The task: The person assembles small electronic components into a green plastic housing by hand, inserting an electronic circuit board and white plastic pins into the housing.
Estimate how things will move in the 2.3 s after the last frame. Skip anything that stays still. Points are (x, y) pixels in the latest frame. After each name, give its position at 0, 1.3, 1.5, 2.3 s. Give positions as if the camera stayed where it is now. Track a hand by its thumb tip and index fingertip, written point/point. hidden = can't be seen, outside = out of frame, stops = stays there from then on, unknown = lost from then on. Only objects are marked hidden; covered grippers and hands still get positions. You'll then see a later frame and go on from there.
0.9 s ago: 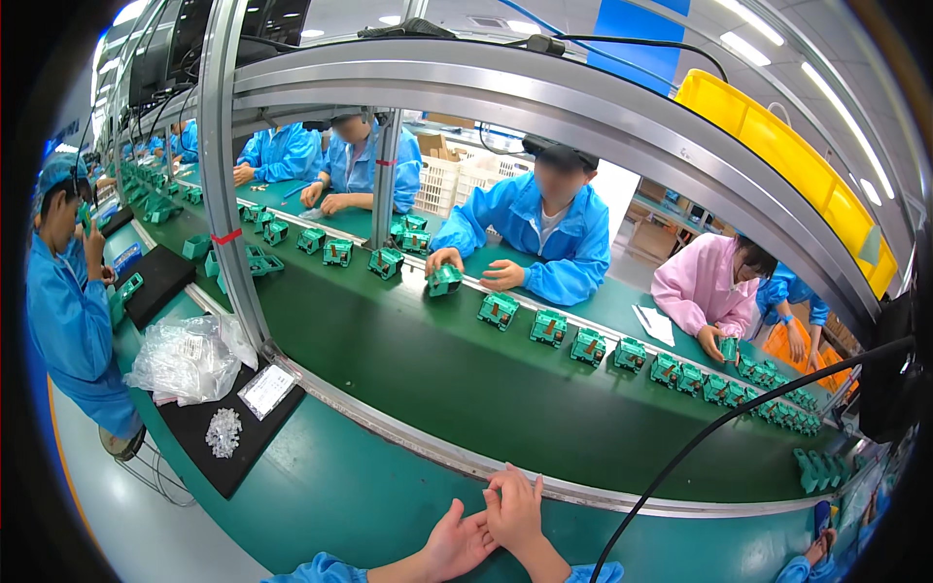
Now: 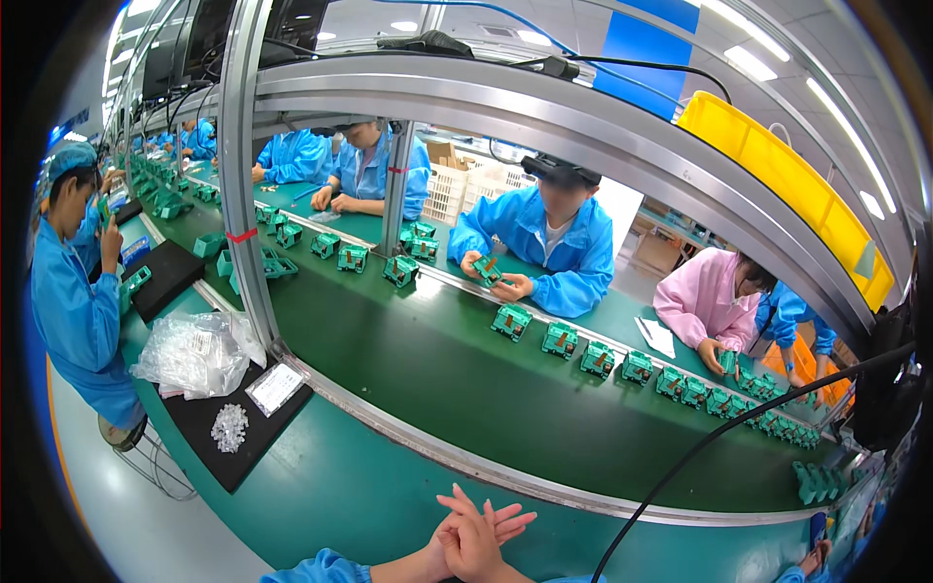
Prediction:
left hand: (464, 527)/(512, 505) (474, 515)/(507, 503) (491, 517)/(527, 509) (491, 510)/(519, 503)
right hand: (443, 531)/(448, 529) (436, 530)/(443, 524) (448, 535)/(455, 531) (475, 517)/(476, 513)

